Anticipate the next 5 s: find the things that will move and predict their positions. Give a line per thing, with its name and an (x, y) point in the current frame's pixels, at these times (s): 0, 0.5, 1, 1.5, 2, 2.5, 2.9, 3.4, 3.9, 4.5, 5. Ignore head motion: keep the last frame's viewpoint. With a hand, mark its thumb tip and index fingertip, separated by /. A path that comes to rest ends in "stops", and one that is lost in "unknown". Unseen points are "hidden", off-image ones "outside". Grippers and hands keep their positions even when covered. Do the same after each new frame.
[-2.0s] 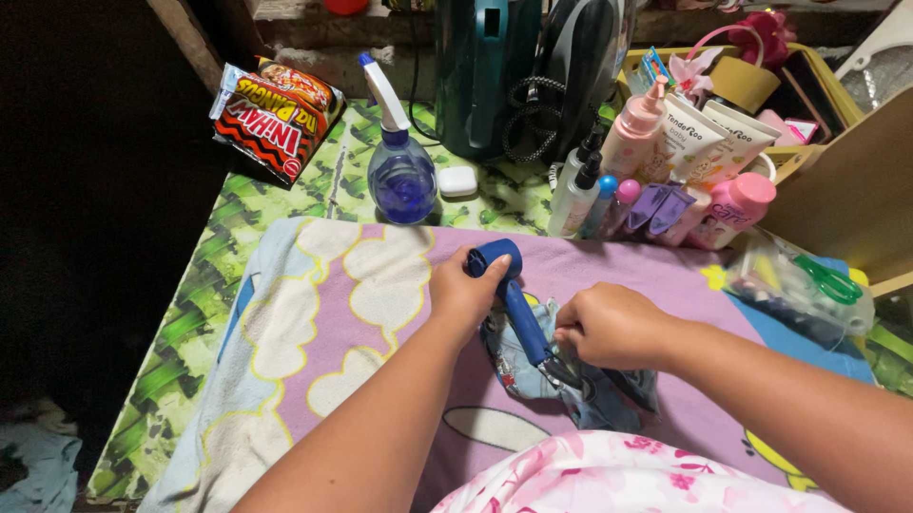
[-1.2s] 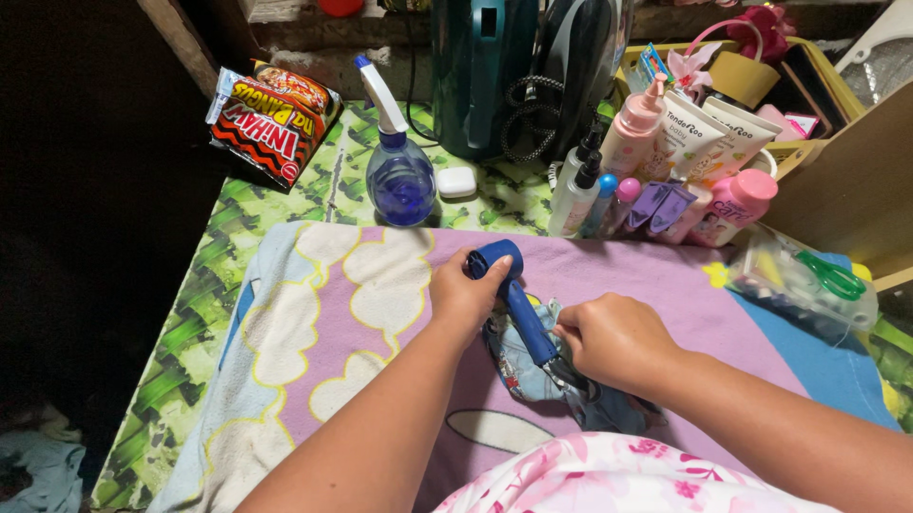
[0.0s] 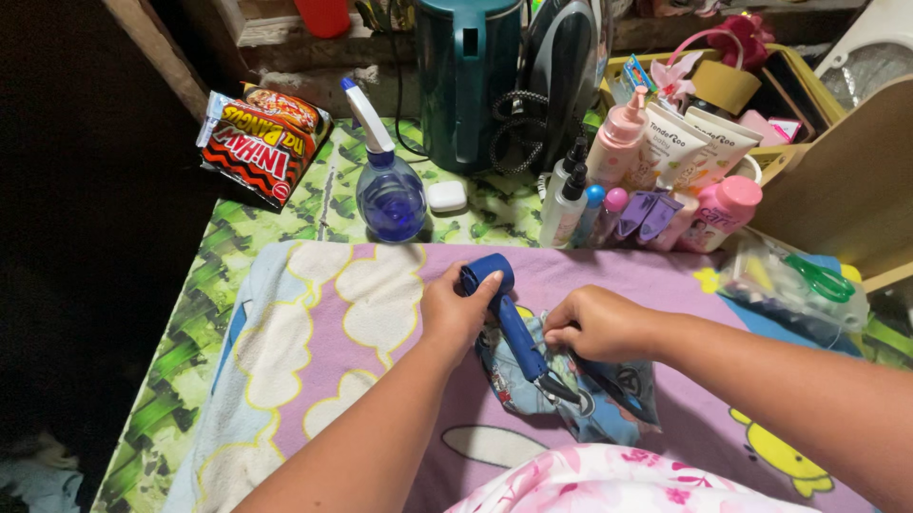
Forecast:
blue handheld fan: (509, 315) (504, 312) (507, 311) (508, 315) (508, 314) (507, 315) (506, 314) (508, 302) (522, 285) (507, 276) (518, 297)
small black screwdriver: (544, 342) (544, 341) (544, 341) (544, 340) (537, 322) (550, 311) (561, 302) (573, 292) (576, 278) (559, 228) (572, 225)
left hand: (500, 275)/(482, 274) (498, 276)/(479, 277) (503, 276)/(472, 269) (500, 277)/(482, 280) (499, 275)/(480, 281) (499, 276)/(479, 279) (500, 275)/(480, 281) (486, 257)/(479, 262) (482, 260)/(492, 277) (487, 270)/(479, 301) (539, 264)/(531, 234)
right hand: (554, 341)/(554, 346) (548, 372)/(549, 368) (532, 379)/(533, 377) (548, 341)/(556, 348) (545, 325)/(543, 329) (555, 336)/(546, 333) (546, 353)/(540, 347) (576, 292)/(585, 308) (585, 284)/(591, 309) (524, 268)/(516, 232) (532, 270)/(562, 253)

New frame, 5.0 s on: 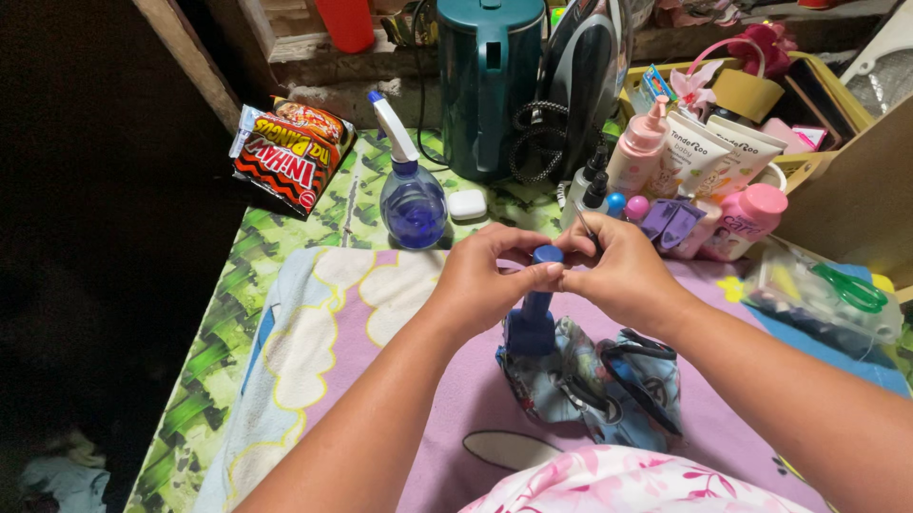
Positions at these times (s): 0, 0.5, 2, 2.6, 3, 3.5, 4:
blue handheld fan: (536, 304) (544, 309) (554, 337) (538, 343) stops
small black screwdriver: (589, 234) (585, 252) (524, 295) (505, 304) (520, 310) (538, 318) (531, 304)
left hand: (557, 271)/(549, 242) (565, 269)/(552, 246) (499, 293)/(498, 300) (492, 301)/(492, 306) stops
right hand: (550, 277)/(580, 260) (567, 295)/(602, 270) (532, 299)/(537, 302) (515, 310)/(520, 304) (523, 324)/(524, 320) (550, 318)/(556, 327) (528, 315)/(536, 317)

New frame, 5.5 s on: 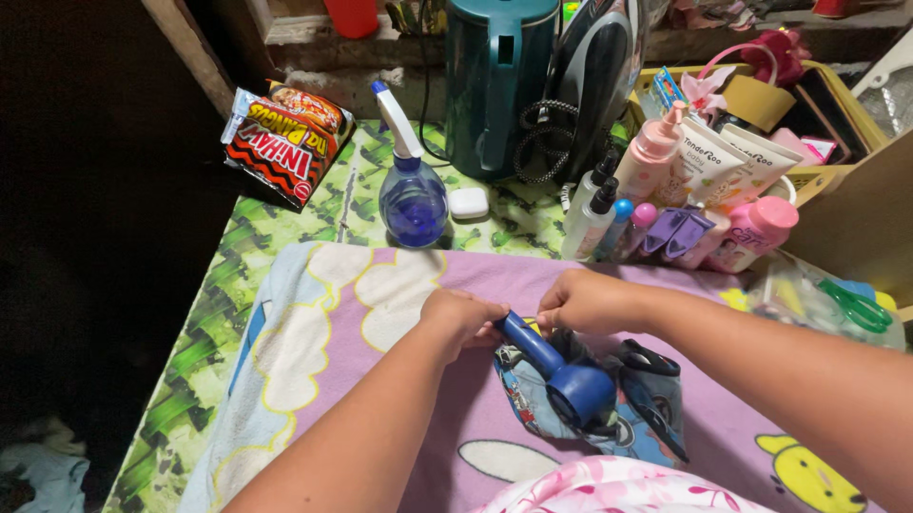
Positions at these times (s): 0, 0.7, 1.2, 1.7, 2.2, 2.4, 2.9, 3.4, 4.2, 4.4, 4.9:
blue handheld fan: (548, 361) (545, 284) (610, 211) (599, 212) (595, 262) (599, 250) (631, 268) (613, 274) (594, 268) (623, 270) (624, 268)
light blue patterned cloth: (593, 398) (593, 398) (580, 394) (629, 326) (643, 302) (638, 299) (629, 329) (624, 340) (653, 303) (655, 305) (660, 320)
small black screwdriver: (536, 318) (632, 317) (632, 317) hidden hidden hidden hidden hidden hidden hidden hidden
left hand: (506, 309)/(497, 314) (500, 220)/(499, 223) (518, 182)/(519, 185) (516, 204)/(513, 205) (640, 278)/(617, 289) (629, 268)/(600, 269) (630, 304)/(608, 285) (622, 295)/(602, 276) (623, 276)/(614, 285) (647, 271)/(638, 284) (650, 275)/(647, 285)
right hand: (539, 322)/(541, 333) (607, 361)/(612, 333) (556, 379)/(562, 312) (693, 256)/(645, 255) (667, 222)/(657, 211) (663, 206)/(657, 215) (647, 196)/(663, 201) (616, 239)/(622, 208) (760, 179)/(725, 180) (697, 202)/(695, 181) (680, 229)/(667, 204)

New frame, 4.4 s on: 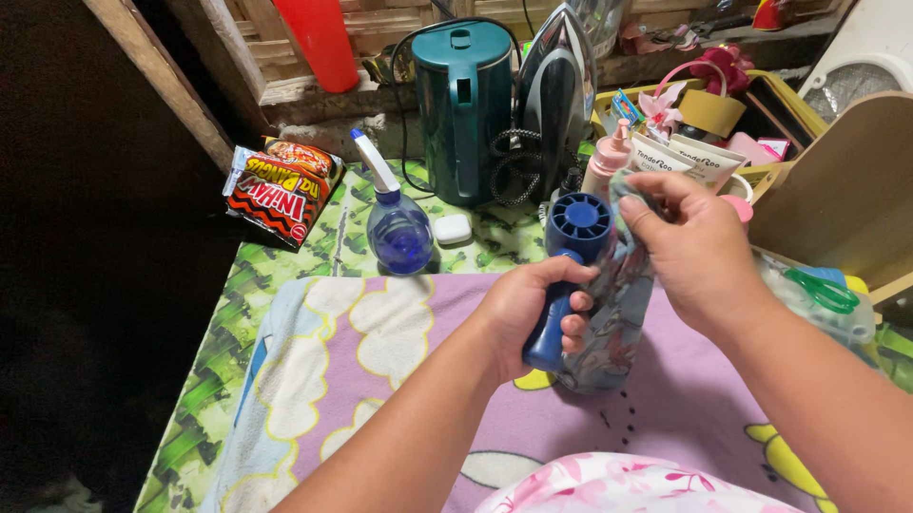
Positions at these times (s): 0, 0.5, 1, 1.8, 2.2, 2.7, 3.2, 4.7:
blue handheld fan: (565, 271) (565, 269) (564, 271) (557, 261) (565, 265) (553, 252) (550, 252) (541, 241)
light blue patterned cloth: (611, 302) (610, 314) (605, 317) (603, 309) (602, 316) (590, 340) stops
left hand: (586, 269)/(580, 282) (588, 273)/(588, 282) (587, 277)/(582, 287) (575, 266)/(574, 279) (591, 276)/(586, 290) (525, 207)/(590, 233) (522, 221)/(575, 236) (509, 212)/(570, 235)
right hand: (626, 203)/(623, 185) (607, 228)/(592, 208) (609, 227)/(595, 207) (616, 199)/(612, 181) (601, 223)/(589, 198) (581, 262)/(564, 237) (581, 279)/(556, 251) (576, 251)/(568, 241)

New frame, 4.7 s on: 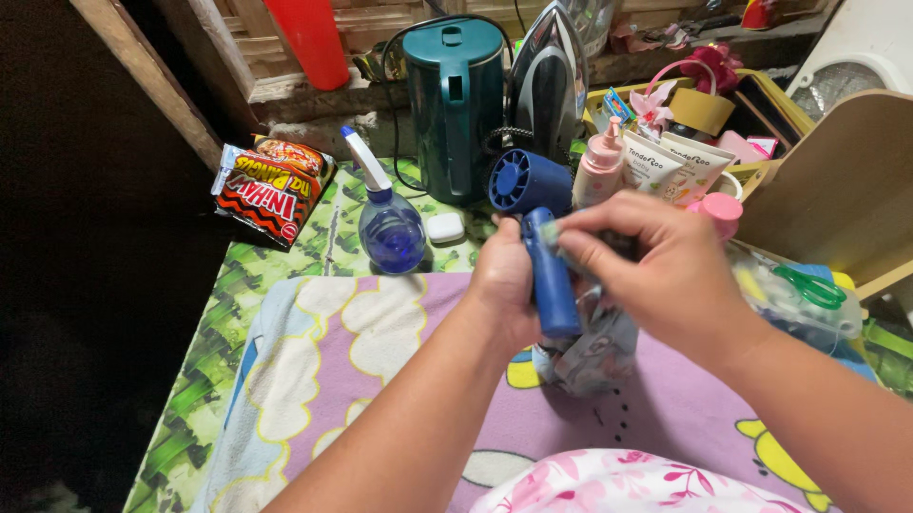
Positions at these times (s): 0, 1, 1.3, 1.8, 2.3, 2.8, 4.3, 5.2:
blue handheld fan: (541, 239) (475, 324) (485, 329) (484, 335) (487, 336) (489, 336) (486, 340) (495, 338)
light blue patterned cloth: (591, 336) (621, 377) stops
small black screwdriver: hidden (573, 319) (560, 323) (575, 302) (530, 348) (520, 349) (516, 349) hidden
left hand: (509, 210)/(570, 234) (479, 298)/(485, 303) (486, 310)/(479, 318) (479, 306)/(439, 296) (484, 321)/(447, 300) (487, 320)/(446, 300) stops
right hand: (577, 250)/(568, 240) (598, 328)/(599, 314) (565, 319)/(570, 306) (581, 314)/(579, 303) (537, 356)/(541, 356) (542, 370)/(536, 361) (527, 367)/(533, 351) (531, 360)/(536, 373)

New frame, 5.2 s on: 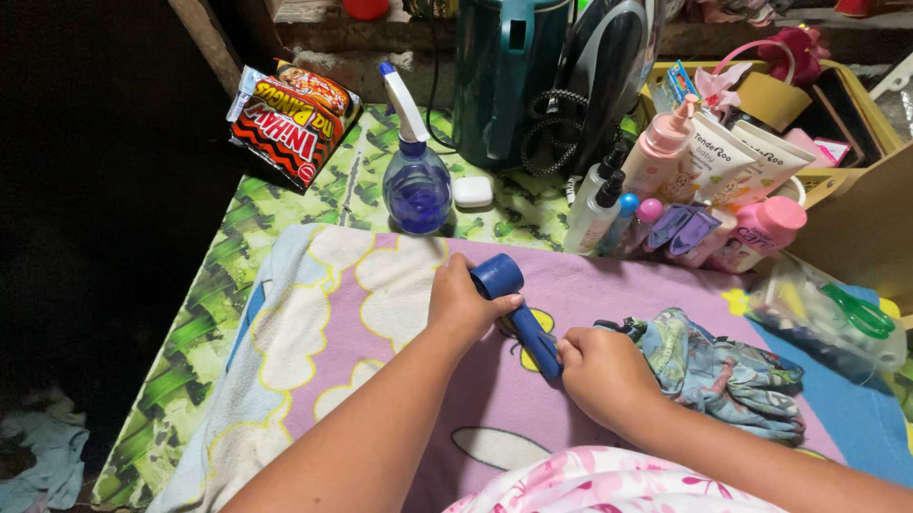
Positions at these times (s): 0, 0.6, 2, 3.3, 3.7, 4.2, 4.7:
left hand: (519, 302)/(470, 273) (518, 303)/(469, 274) (521, 309)/(474, 278) (521, 307)/(475, 278) (534, 327)/(476, 306) (557, 350)/(542, 363) (563, 348)/(546, 344)
right hand: (560, 345)/(562, 359) (551, 336)/(559, 350) (570, 349)/(568, 350) (567, 345)/(570, 350) (570, 340)/(570, 346) (578, 351)/(571, 352) (570, 347)/(576, 358)

